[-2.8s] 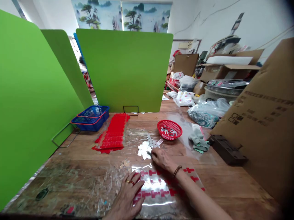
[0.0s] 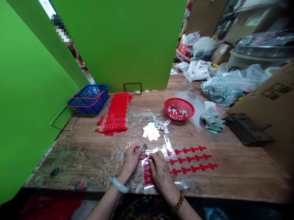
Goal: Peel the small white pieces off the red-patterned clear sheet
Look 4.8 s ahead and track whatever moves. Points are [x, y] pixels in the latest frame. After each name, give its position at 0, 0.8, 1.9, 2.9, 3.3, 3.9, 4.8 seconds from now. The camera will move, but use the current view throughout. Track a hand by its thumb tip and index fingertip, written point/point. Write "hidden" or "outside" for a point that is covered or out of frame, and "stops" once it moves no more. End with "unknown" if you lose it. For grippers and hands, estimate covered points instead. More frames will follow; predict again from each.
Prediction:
small white metallic piece: [143, 148] [143, 148] [146, 166] [147, 166] [147, 166] [147, 162] [145, 165]
left hand: [145, 147]/[143, 148] [145, 147]/[144, 148] [148, 171]/[151, 162] [150, 171]/[152, 161] [152, 167]/[153, 162] [150, 163]/[150, 159] [152, 166]/[150, 162]
right hand: [153, 160]/[148, 158] [151, 165]/[152, 169] [157, 167]/[157, 171] [157, 167]/[157, 170] [157, 168]/[157, 171] [155, 166]/[155, 169] [157, 165]/[155, 168]

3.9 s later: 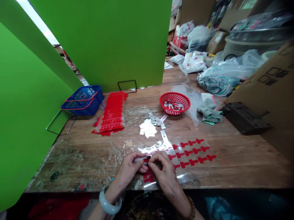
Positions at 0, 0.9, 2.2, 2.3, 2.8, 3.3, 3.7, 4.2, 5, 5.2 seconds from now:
clear sheet with red stickers: [175, 159] [175, 159] [175, 159] [175, 159] [175, 159] [175, 159] [175, 159] [168, 164] stops
small white metallic piece: [143, 159] [142, 163] [167, 116] [173, 106] hidden hidden hidden hidden hidden hidden
small white metallic piece: [164, 136] [164, 136] [164, 136] [164, 136] [163, 136] [162, 136] [143, 150] [140, 148] stops
red T-shaped sticker: [147, 161] [147, 163] [171, 120] [173, 111] hidden hidden hidden hidden hidden hidden
left hand: [146, 160]/[146, 156] [148, 163]/[147, 159] [147, 154]/[146, 151] [147, 154]/[146, 152] [146, 154]/[145, 153] [145, 152]/[145, 151] [141, 150]/[141, 150] [141, 147]/[139, 146] stops
right hand: [151, 162]/[151, 165] [153, 161]/[152, 164] [172, 121]/[171, 123] [174, 117]/[173, 116] [164, 136]/[163, 134] [165, 131]/[169, 132] [149, 153]/[152, 152] [149, 164]/[145, 164] [150, 169]/[143, 165] [149, 168]/[145, 171]

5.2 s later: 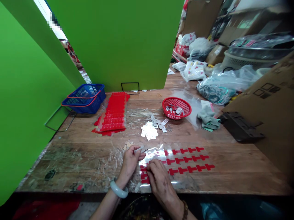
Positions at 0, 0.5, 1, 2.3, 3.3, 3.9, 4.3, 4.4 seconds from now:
small white metallic piece: [142, 150] [142, 151] [143, 156] [149, 165] stops
red T-shaped sticker: hidden hidden [144, 173] [151, 165] stops
left hand: [142, 149]/[141, 148] [142, 150]/[142, 150] [143, 154]/[143, 155] [150, 163]/[150, 161] [153, 163]/[151, 160] [151, 162]/[149, 158] stops
right hand: [151, 170]/[147, 173] [152, 171]/[147, 169] [150, 175]/[148, 179] [158, 165]/[158, 168] stops

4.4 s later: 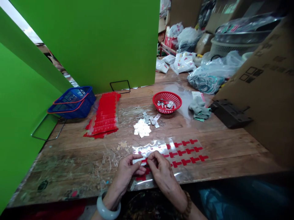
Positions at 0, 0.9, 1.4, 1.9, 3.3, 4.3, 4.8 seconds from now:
small white metallic piece: [157, 117] [157, 117] [157, 117] [157, 117] [152, 119] [134, 149] [138, 154]
left hand: [143, 161]/[142, 156] [143, 161]/[142, 157] [142, 162]/[141, 158] [142, 163]/[141, 160] [140, 156]/[140, 153] [136, 149]/[135, 150] [141, 153]/[140, 154]
right hand: [151, 160]/[150, 163] [151, 160]/[150, 161] [149, 158]/[148, 156] [147, 156]/[148, 165] [154, 123]/[155, 124] [145, 158]/[145, 160] [149, 162]/[146, 163]

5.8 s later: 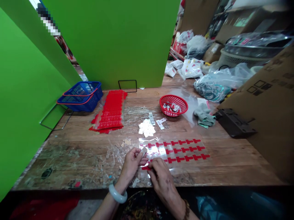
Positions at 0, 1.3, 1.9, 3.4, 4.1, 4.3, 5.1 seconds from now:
small white metallic piece: [143, 152] [144, 153] [147, 163] [147, 164] [147, 163] [147, 163] [145, 160]
red T-shaped sticker: [146, 168] [149, 172] [150, 163] stops
left hand: [146, 152]/[144, 153] [146, 153]/[145, 153] [148, 167]/[150, 157] [151, 168]/[152, 159] [151, 168]/[152, 160] [152, 166]/[153, 160] [150, 162]/[149, 157]
right hand: [152, 170]/[148, 171] [154, 175]/[155, 175] [156, 163]/[157, 165] [156, 164]/[156, 168] [157, 164]/[156, 167] [157, 165]/[156, 167] [156, 163]/[154, 166]

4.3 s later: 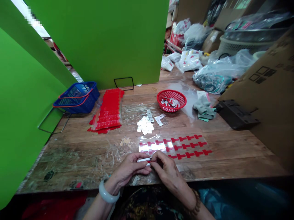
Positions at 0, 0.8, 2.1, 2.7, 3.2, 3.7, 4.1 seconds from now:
left hand: [150, 163]/[151, 158] [148, 160]/[147, 155] [148, 162]/[147, 156] [148, 162]/[147, 158] [146, 164]/[146, 157] [146, 162]/[147, 159] [147, 159]/[145, 163]
right hand: [155, 162]/[154, 165] [154, 160]/[152, 164] [154, 159]/[152, 161] [154, 161]/[152, 162] [156, 157]/[150, 157] [147, 164]/[148, 162] [145, 162]/[149, 166]

